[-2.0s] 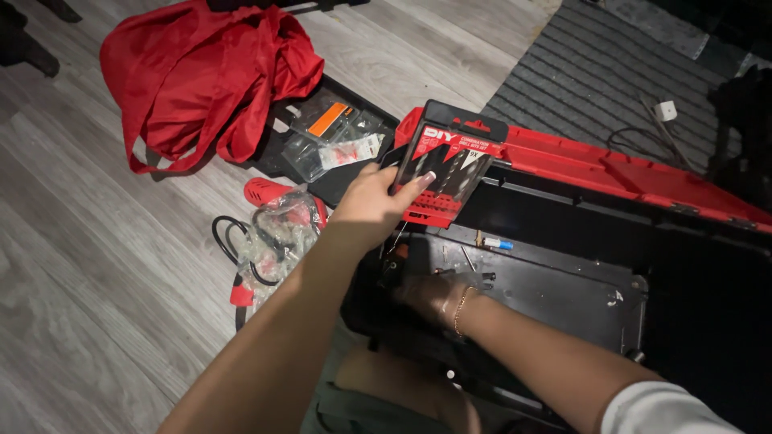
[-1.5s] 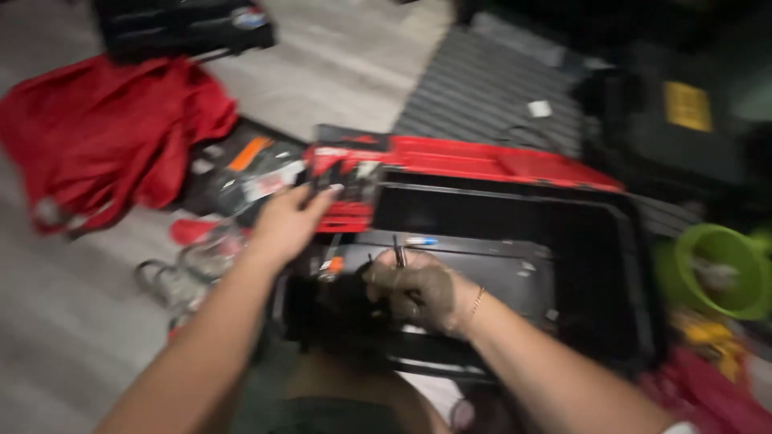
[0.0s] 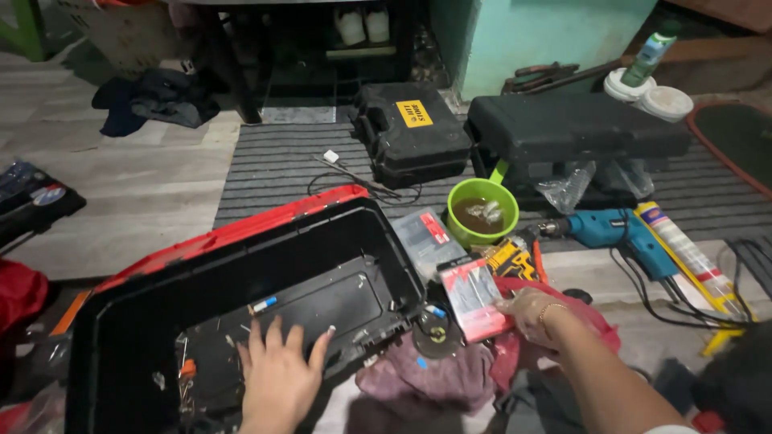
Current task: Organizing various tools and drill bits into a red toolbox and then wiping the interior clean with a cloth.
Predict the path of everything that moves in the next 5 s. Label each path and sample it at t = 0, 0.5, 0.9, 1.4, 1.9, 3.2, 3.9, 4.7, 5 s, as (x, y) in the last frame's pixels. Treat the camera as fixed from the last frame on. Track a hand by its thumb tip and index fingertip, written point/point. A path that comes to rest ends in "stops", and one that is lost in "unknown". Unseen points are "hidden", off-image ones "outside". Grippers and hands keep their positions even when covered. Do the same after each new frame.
red and black drill bit case: (473, 299) (463, 291) (456, 319) stops
black toolbox with red lid: (247, 319) (247, 319) (247, 319) (246, 306) (242, 318) (146, 287) (228, 308) (252, 308) (257, 310)
bunch of dark drill bits: (451, 291) (445, 279) (442, 272) (402, 278) (338, 286) hidden hidden hidden hidden
left hand: (327, 338)/(297, 325) (322, 333)/(297, 322) (310, 333)/(286, 325) (313, 342)/(293, 330) (291, 352)/(284, 353) (56, 386)/(9, 374) (88, 379)/(41, 360) (129, 351)/(58, 320) (129, 357)/(59, 324)
right hand: (495, 302)/(509, 313) (461, 267)/(454, 254) (450, 268)/(452, 276) (436, 254)/(432, 261) (331, 263)/(325, 273) (87, 368)/(67, 372) (113, 244)/(120, 243) (237, 344)/(246, 346) (249, 359)/(237, 350)

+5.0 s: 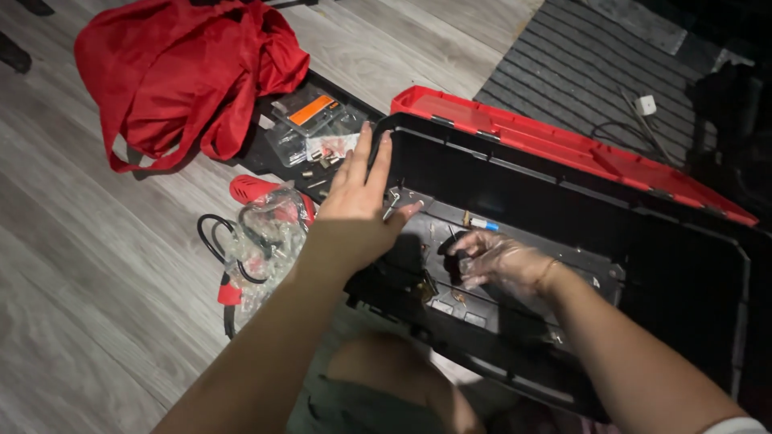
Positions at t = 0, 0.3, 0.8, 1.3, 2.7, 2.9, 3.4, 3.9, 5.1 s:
black toolbox with red lid: (549, 253) (563, 260) (552, 265) (557, 271) (530, 273) (541, 278) (555, 273) (562, 261) (532, 231)
small dark metal socket: (462, 254) (488, 252) hidden hidden hidden hidden hidden hidden hidden
left hand: (415, 210)/(386, 133) (415, 217)/(384, 147) (423, 218)/(389, 151) (422, 226)/(391, 159) (406, 223)/(380, 163) (411, 227)/(386, 168) (420, 224)/(391, 162) (422, 219)/(391, 158) (428, 212)/(395, 156)
right hand: (467, 273)/(457, 253) (475, 264)/(477, 256) (449, 266)/(448, 263) (602, 275)/(594, 283) (729, 370)/(718, 350) outside (593, 347)/(585, 347) (581, 341)/(579, 346) (488, 183)/(490, 182)

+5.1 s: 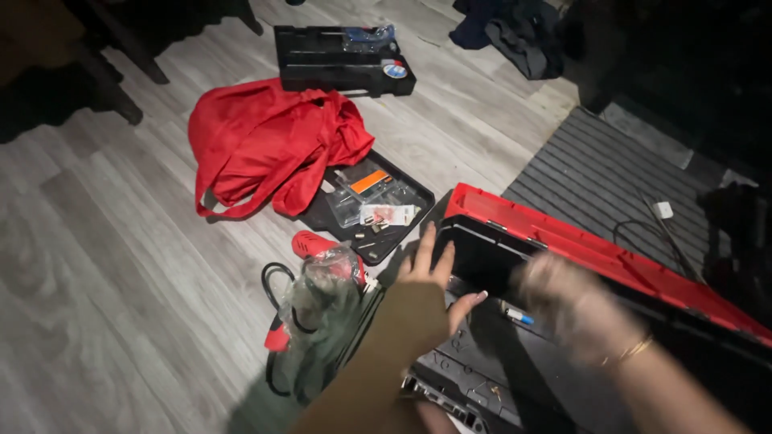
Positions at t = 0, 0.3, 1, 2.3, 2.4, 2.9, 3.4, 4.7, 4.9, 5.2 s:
black toolbox with red lid: (579, 332) (592, 355) (590, 343) (585, 359) (585, 364) (577, 337) (580, 337) (578, 328) (578, 327) (576, 337)
small orange plastic piece: hidden hidden hidden (451, 205) (412, 202) (380, 226) stops
brass fitting: (456, 320) (456, 320) hidden (447, 179) (393, 201) (359, 234) stops
left hand: (478, 300)/(450, 245) (472, 290)/(449, 247) (466, 282)/(449, 247) (452, 281)/(442, 246) (452, 282)/(444, 247) (445, 284)/(445, 246) (447, 285)/(443, 247) (466, 295)/(441, 250) stops
right hand: (532, 278)/(534, 277) (412, 192)/(417, 193) (434, 309)/(422, 293) (439, 187)/(434, 175) (423, 173)/(426, 136) (448, 296)/(432, 282) (432, 310)/(422, 294) (394, 333)/(388, 310) (398, 337)/(391, 312) (433, 329)/(438, 306)

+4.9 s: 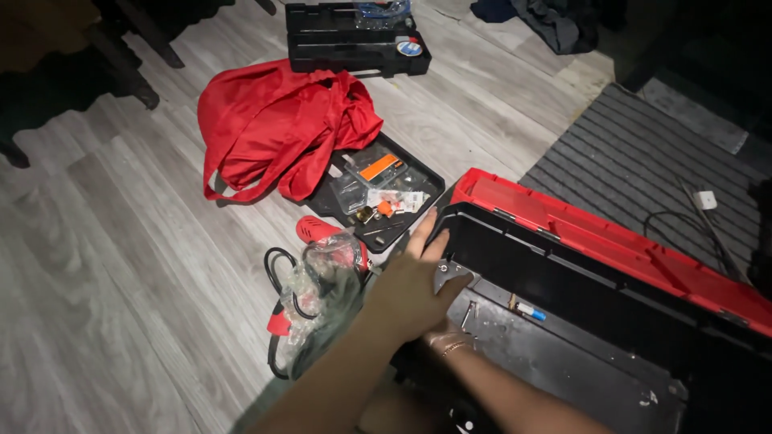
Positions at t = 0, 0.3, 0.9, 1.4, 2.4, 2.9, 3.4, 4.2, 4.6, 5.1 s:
black toolbox with red lid: (585, 319) (582, 330) (585, 340) (566, 319) (570, 320) (572, 323) (575, 326) (599, 358) (622, 373) (593, 361)
left hand: (469, 281)/(443, 234) (470, 282)/(446, 235) (451, 272)/(448, 233) (441, 265)/(445, 234) (460, 281)/(446, 236) (462, 280)/(446, 237) (461, 280)/(445, 237) (452, 279)/(438, 236) (435, 280)/(438, 237) (431, 291)/(440, 244)
right hand: (402, 322)/(396, 296) (436, 315)/(443, 292) (382, 167)/(392, 146) (437, 321)/(425, 314) (415, 312)/(412, 302) (420, 323)/(409, 313) (422, 343)/(406, 329) (442, 308)/(427, 315) (472, 196)/(477, 178) (464, 216)/(468, 218)

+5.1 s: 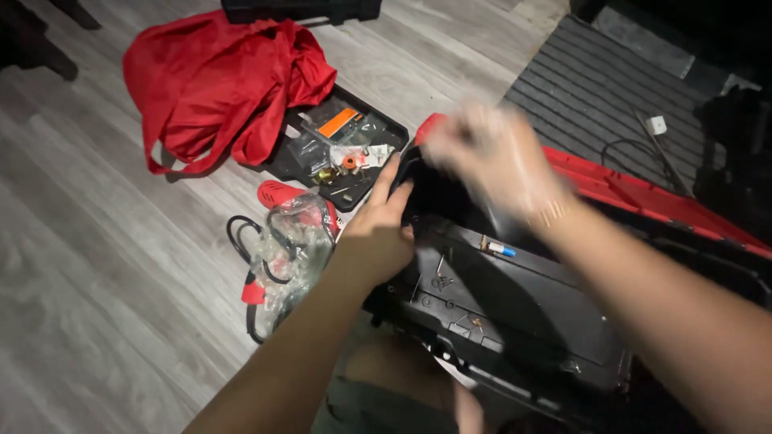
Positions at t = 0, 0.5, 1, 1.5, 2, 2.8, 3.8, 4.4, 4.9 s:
black toolbox with red lid: (561, 277) (550, 260) (564, 269) (571, 265) (578, 278) (565, 267) (564, 270) (563, 268) (561, 264)
right hand: (430, 149)/(435, 151) (438, 301)/(435, 298) (438, 301)/(437, 284) (361, 99)/(364, 79) (516, 248)/(501, 235) (456, 276)/(437, 246) (474, 276)/(475, 272) (452, 288)/(455, 303) (474, 187)/(478, 180)

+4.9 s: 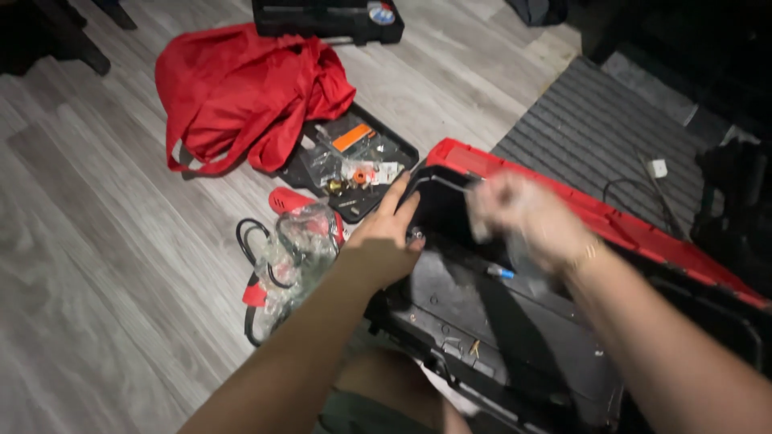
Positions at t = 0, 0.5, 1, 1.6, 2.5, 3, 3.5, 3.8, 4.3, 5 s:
small white tube with blue cap: (501, 272) (501, 272) (501, 272) (501, 272) (501, 272) hidden hidden hidden (488, 296) hidden
right hand: (481, 214)/(484, 207) (418, 148)/(427, 149) (483, 371)/(436, 334) (487, 374)/(453, 354) (402, 145)/(402, 96) (489, 286)/(476, 273) (485, 282)/(479, 271) (484, 306)/(485, 274) (495, 282)/(487, 272) (462, 268)/(489, 271)

